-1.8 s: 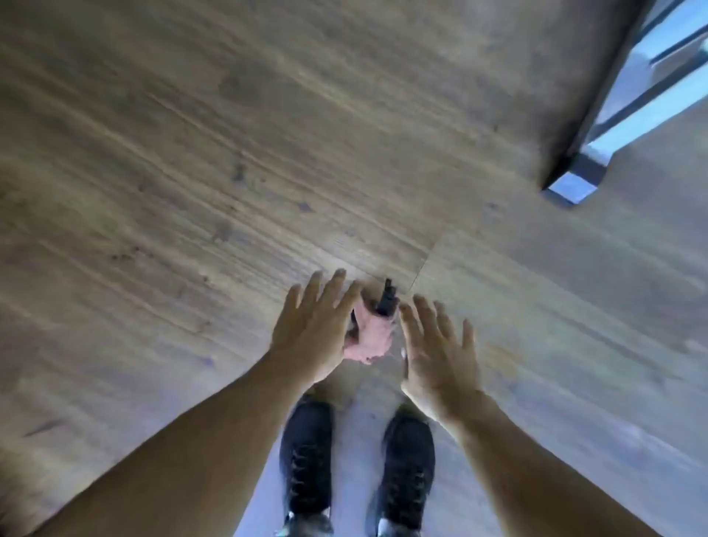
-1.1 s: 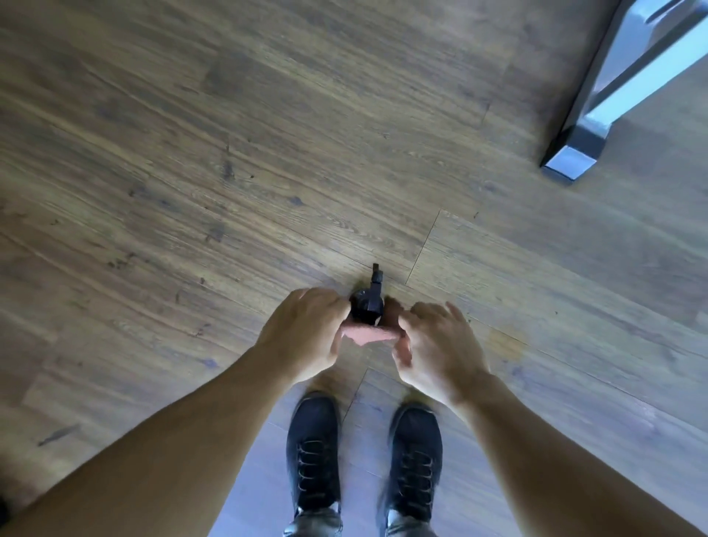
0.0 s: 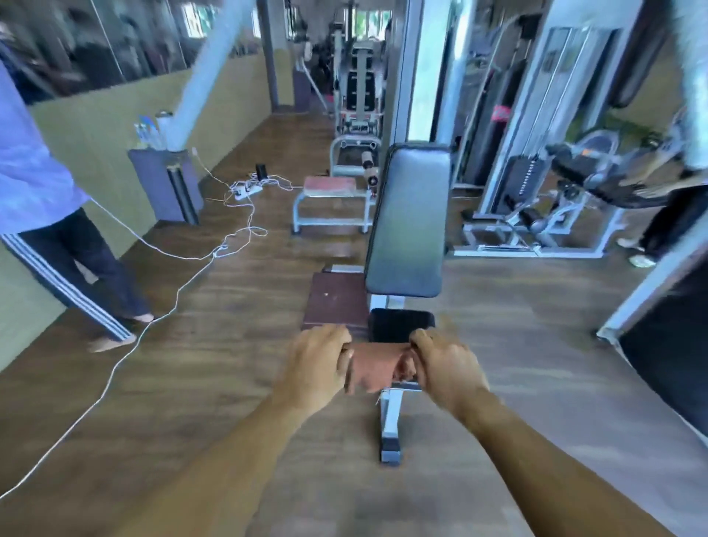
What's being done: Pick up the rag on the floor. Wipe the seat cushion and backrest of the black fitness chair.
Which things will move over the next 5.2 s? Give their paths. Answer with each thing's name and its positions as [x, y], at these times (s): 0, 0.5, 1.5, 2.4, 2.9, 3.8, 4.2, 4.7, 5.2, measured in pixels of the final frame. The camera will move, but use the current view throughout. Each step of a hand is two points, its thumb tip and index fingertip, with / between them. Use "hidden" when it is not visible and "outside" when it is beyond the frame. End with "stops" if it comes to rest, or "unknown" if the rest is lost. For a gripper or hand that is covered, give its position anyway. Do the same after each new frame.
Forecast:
reddish-brown rag: [378, 364] [420, 350] [405, 342] [403, 341] [404, 340] [414, 319] [413, 320] [396, 327] [404, 357]
left hand: [344, 356]/[342, 352] [400, 343]/[398, 344] [392, 356]/[390, 353] [398, 347]/[391, 336] [384, 336]/[375, 331] [395, 331]/[386, 322] [395, 330]/[383, 319] [376, 336]/[365, 334] [380, 336]/[372, 328]
right hand: [420, 361]/[422, 356] [444, 346]/[438, 342] [427, 360]/[429, 361] [404, 346]/[407, 338] [391, 337]/[395, 329] [401, 319]/[406, 308] [397, 324]/[402, 312] [379, 330]/[382, 316] [384, 364]/[384, 350]

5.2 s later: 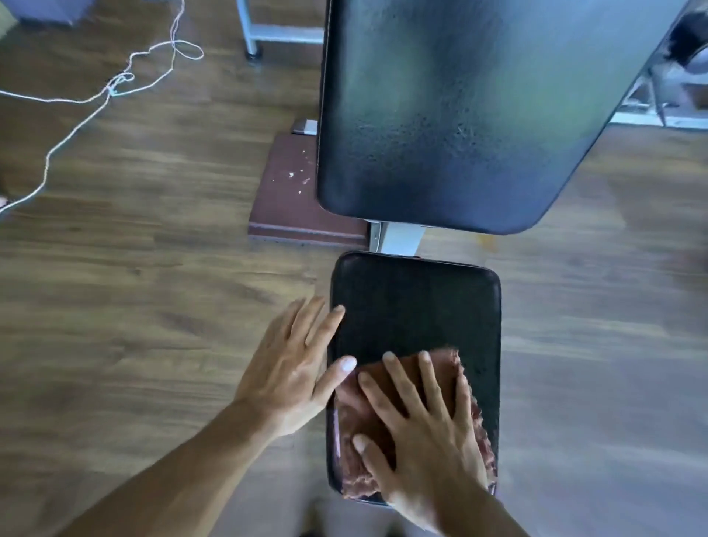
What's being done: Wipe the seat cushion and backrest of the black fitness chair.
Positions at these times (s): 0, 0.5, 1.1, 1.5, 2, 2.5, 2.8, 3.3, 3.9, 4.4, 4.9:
reddish-brown rag: [412, 423] [411, 441] [443, 437] [452, 368] [455, 332] [421, 300] [382, 335] [406, 437] [407, 419] [440, 453] [452, 314]
left hand: [350, 353]/[335, 311] [366, 384]/[356, 327] [414, 434]/[398, 361] [395, 381]/[370, 325] [404, 330]/[374, 293] [375, 326]/[346, 280] [340, 343]/[322, 290] [368, 376]/[366, 336] [348, 349]/[345, 343] [365, 368]/[372, 339] [382, 337]/[377, 300]
right hand: [354, 440]/[360, 381] [354, 452]/[366, 390] [400, 436]/[416, 382] [420, 369]/[442, 322] [422, 337]/[440, 291] [378, 301]/[392, 258] [327, 349]/[339, 299] [345, 470]/[367, 402] [337, 411]/[365, 359] [376, 459]/[389, 405] [400, 299]/[409, 265]

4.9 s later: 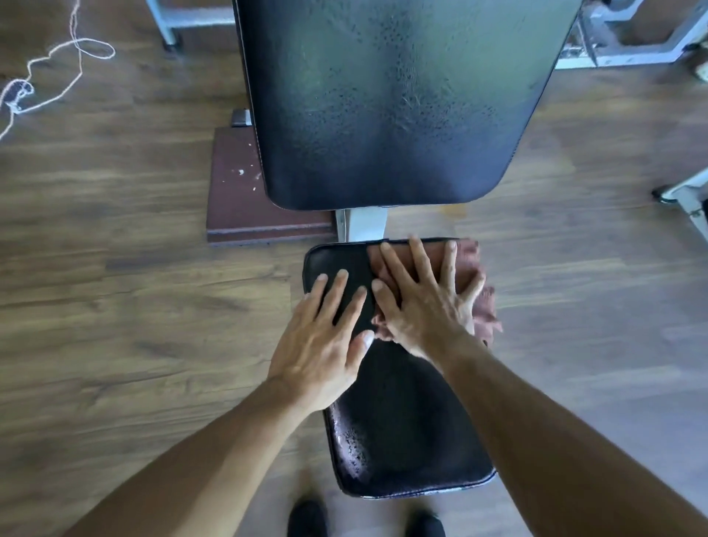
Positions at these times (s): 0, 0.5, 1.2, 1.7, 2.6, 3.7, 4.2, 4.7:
reddish-brown rag: [431, 291] [428, 280] [464, 238] hidden hidden hidden outside outside
left hand: [366, 329]/[354, 292] [370, 327]/[360, 284] [368, 287]/[364, 238] unknown
right hand: [377, 286]/[380, 249] [372, 277]/[395, 234] [437, 253]/[425, 219] unknown

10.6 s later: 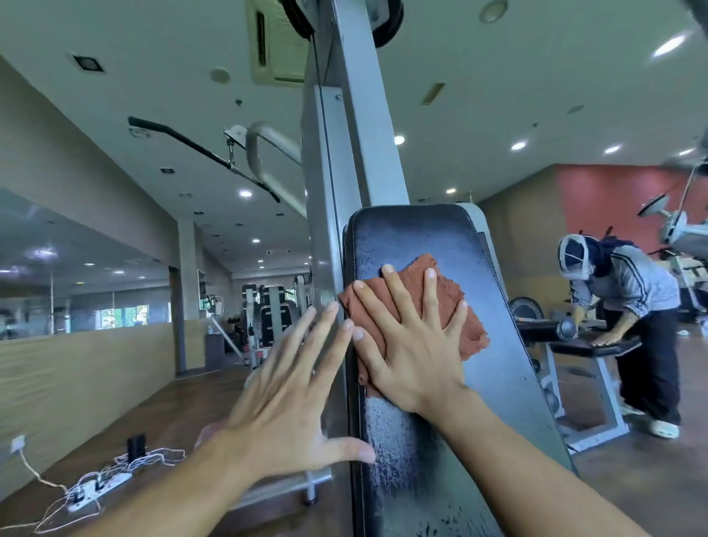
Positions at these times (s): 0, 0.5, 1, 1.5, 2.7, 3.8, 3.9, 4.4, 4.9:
reddish-brown rag: hidden hidden [493, 359] [485, 444] outside outside outside outside outside

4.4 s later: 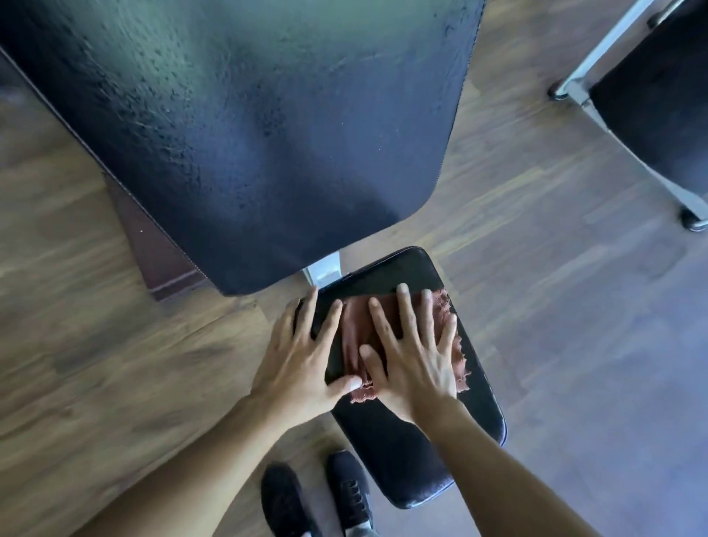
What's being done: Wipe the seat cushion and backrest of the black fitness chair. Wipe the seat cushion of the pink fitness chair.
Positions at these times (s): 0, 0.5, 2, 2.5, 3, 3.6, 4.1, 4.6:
reddish-brown rag: [400, 341] [399, 345] hidden hidden hidden hidden hidden outside
left hand: [357, 379]/[334, 303] [304, 369]/[318, 307] unknown

